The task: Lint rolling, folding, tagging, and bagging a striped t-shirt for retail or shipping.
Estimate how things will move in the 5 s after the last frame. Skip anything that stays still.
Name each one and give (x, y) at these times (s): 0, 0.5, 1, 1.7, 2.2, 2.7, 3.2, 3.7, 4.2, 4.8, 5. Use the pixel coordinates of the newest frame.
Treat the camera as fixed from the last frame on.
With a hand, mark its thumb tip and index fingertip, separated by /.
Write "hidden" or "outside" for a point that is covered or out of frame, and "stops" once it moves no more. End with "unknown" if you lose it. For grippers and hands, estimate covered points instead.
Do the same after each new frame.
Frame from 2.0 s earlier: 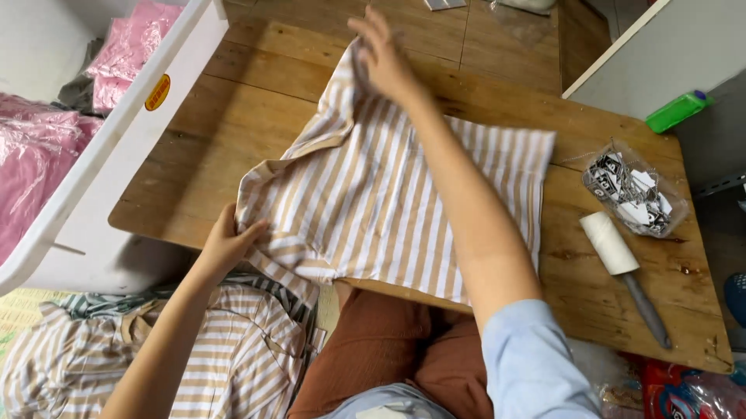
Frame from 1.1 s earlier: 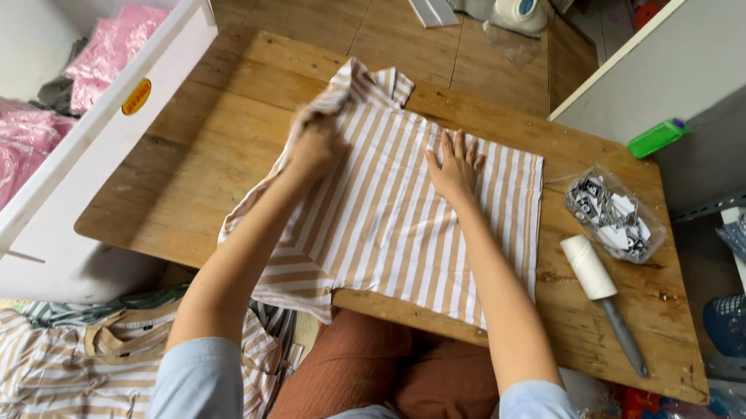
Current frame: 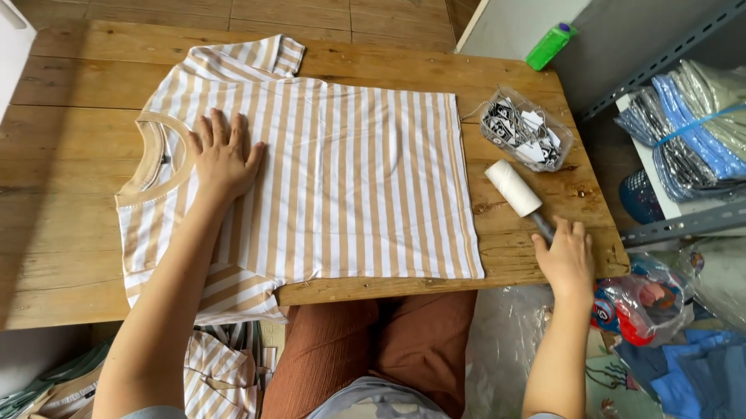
lint roller with gray handle: (528, 206) (341, 272) (428, 237) (471, 242) (462, 180) (453, 137) (378, 142) (269, 183) (206, 131) (184, 89) (192, 167)
left hand: (263, 142)/(237, 114) (257, 144)/(234, 114) (254, 146)/(231, 117) (255, 146)/(231, 115) (255, 148)/(230, 120) (254, 148)/(230, 119) (258, 150)/(233, 122) (134, 130)/(110, 115) (74, 124)/(39, 118) (47, 124)/(20, 119) (13, 122)/outside
right hand: (535, 235)/(554, 217) (380, 302)/(387, 298) (438, 284)/(448, 292) (473, 280)/(485, 291) (454, 211)/(471, 218) (448, 170)/(469, 167) (391, 177)/(408, 173) (316, 185)/(329, 187) (251, 134)/(265, 135) (231, 114)/(251, 120) (235, 164)/(254, 162)

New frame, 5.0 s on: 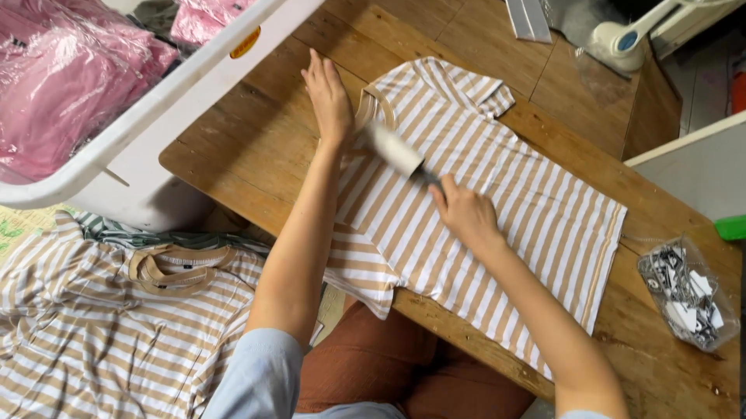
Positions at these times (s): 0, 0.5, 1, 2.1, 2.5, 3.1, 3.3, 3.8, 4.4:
lint roller with gray handle: (408, 162) (462, 118) (367, 234) (473, 202) (440, 75) (464, 81) (490, 91) (479, 101) (401, 155)
left hand: (328, 65)/(313, 50) (348, 173)/(363, 155) (339, 151)/(364, 142) (390, 224)/(395, 179) stops
right hand: (438, 178)/(449, 184) (468, 150)/(483, 154) (397, 261)/(411, 254) (493, 228)/(502, 241) (457, 101)/(454, 120) (485, 104)/(493, 107) (504, 115)/(513, 120) (491, 131)/(501, 136) (435, 166)/(448, 167)

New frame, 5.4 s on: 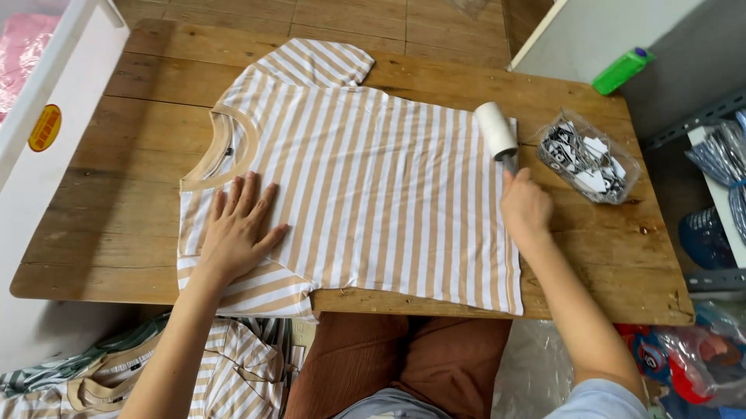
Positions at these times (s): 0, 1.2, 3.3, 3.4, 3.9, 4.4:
beige and white striped t-shirt: (356, 189) (356, 189) (346, 161) (332, 187) (339, 180) (340, 178)
lint roller with gray handle: (502, 145) (545, 264) (572, 256) stops
left hand: (287, 229)/(275, 184) (278, 227)/(261, 183) (243, 3)/outside (261, 57)/(249, 39) (295, 117)/(283, 89) (311, 86)/(299, 55)
right hand: (499, 178)/(516, 183) (550, 305)/(566, 320) (467, 108)/(501, 69) (455, 124)/(474, 91) (434, 138)/(449, 119) (433, 142)/(447, 122)

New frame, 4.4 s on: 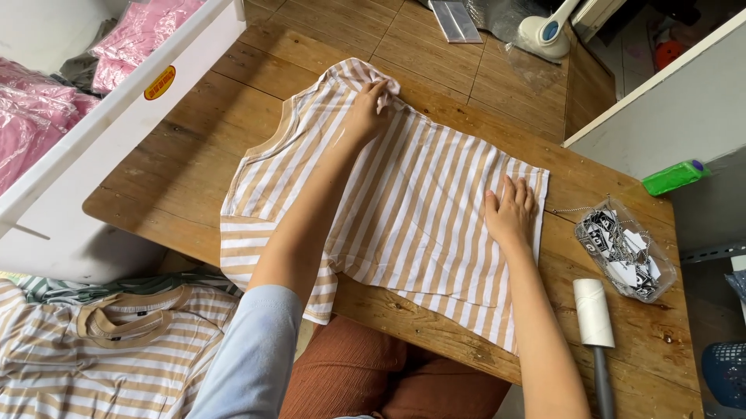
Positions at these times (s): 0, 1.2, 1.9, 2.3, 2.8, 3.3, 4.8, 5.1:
lint roller with gray handle: (598, 339) (598, 339) (600, 346) (489, 300) (495, 302) (548, 301) (503, 195) (547, 187)
left hand: (390, 110)/(389, 81) (366, 164)/(351, 126) (281, 222)/(269, 186) stops
right hand: (488, 191)/(506, 177) (548, 192)/(561, 172) (591, 377)/(601, 382) (487, 332)/(495, 340) (495, 338)/(503, 346) (541, 330)/(551, 344) (510, 223)/(520, 226) (544, 209)/(561, 210)

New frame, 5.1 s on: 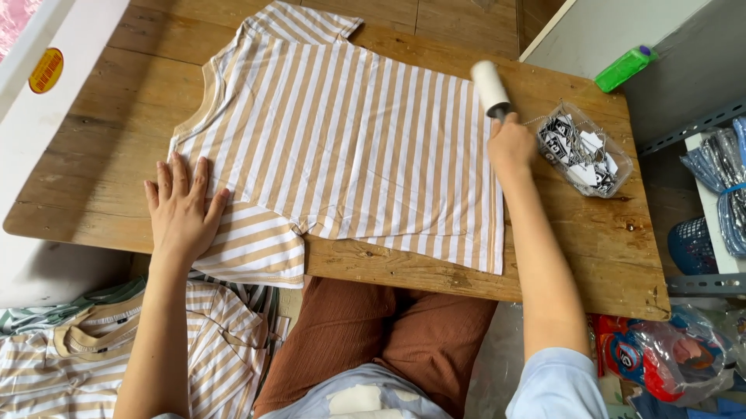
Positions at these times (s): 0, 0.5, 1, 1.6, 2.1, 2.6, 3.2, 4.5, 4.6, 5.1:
lint roller with gray handle: (495, 102) (381, 135) (380, 136) (383, 136) (375, 135) (374, 139) (380, 134) stops
left hand: (229, 188)/(204, 159) (227, 192)/(203, 161) (227, 192)/(204, 158) (230, 190)/(206, 159) (213, 198)/(190, 166) (226, 195)/(201, 163) (231, 189)/(207, 159) (223, 189)/(201, 153) (228, 190)/(203, 156) (233, 190)/(209, 157)
right hand: (496, 124)/(512, 121) (399, 157)/(410, 152) (403, 153)/(412, 149) (404, 155)/(413, 150) (397, 153)/(408, 152) (398, 155)/(407, 152) (403, 153)/(412, 148) (398, 151)/(410, 148) (398, 151)/(412, 151) (401, 161)/(411, 149)

